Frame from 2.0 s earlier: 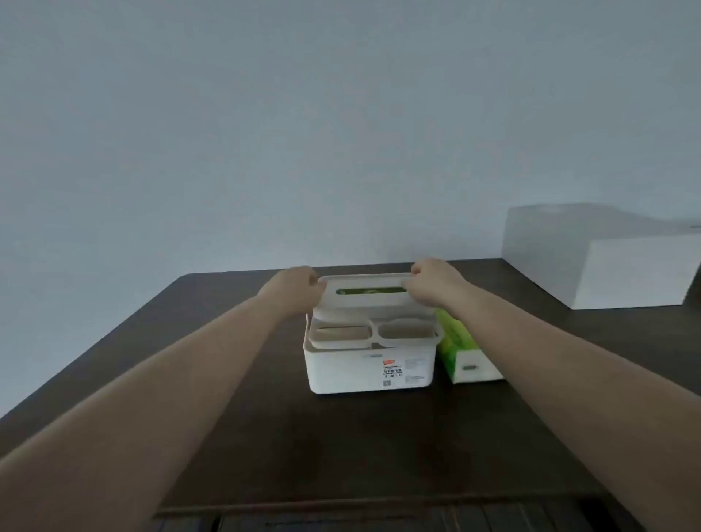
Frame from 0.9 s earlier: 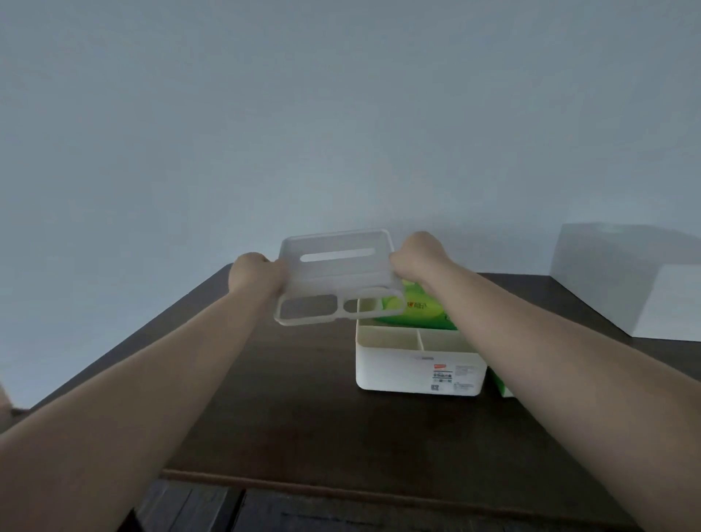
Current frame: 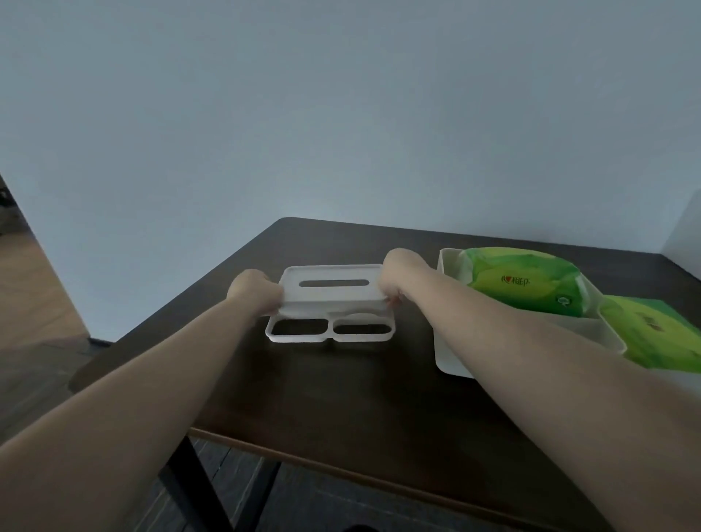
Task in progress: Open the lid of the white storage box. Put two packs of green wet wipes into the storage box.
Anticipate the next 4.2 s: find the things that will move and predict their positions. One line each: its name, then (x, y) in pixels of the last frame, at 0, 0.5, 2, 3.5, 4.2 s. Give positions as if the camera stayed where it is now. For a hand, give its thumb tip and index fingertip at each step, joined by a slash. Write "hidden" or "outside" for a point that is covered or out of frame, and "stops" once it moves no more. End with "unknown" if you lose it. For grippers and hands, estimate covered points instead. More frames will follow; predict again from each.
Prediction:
flattened green wipes pack: (524, 281) (524, 281) (544, 195) (431, 266) (431, 266)
full green wipes pack: (653, 335) (653, 335) (661, 359) (526, 288) (528, 281)
left hand: (269, 295)/(265, 297) (293, 273)/(294, 272) (473, 193)/(475, 193) (389, 269)/(387, 256) (310, 270)/(303, 261)
right hand: (394, 288)/(401, 302) (406, 274)/(404, 294) (606, 335)/(624, 295) (512, 306)/(474, 265) (423, 235)/(413, 228)

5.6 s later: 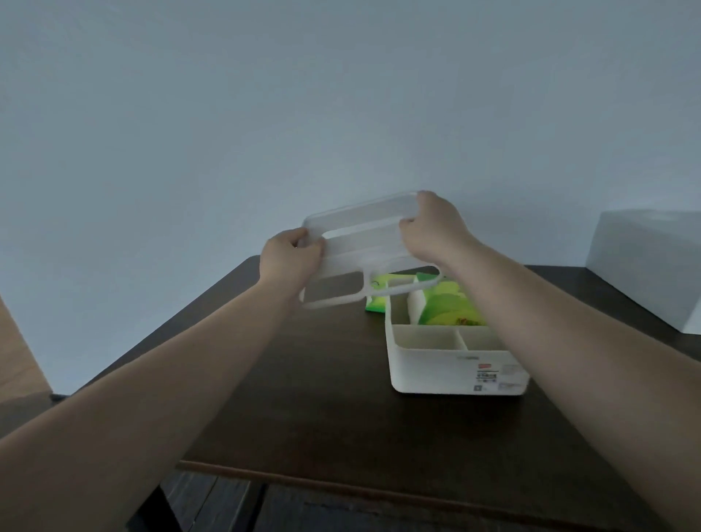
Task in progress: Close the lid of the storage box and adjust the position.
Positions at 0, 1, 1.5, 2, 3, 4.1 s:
white slotted box lid: (367, 248) (460, 313) (451, 313) (448, 311) stops
left hand: (319, 236)/(310, 230) (400, 302)/(396, 277) (400, 295)/(397, 265) (388, 292)/(389, 288) (386, 283)/(388, 306) (422, 334)/(400, 343)
right hand: (408, 215)/(415, 205) (511, 294)/(507, 306) (504, 293)/(500, 309) (504, 291)/(499, 305) (506, 289)/(498, 305) (515, 334)/(508, 349)

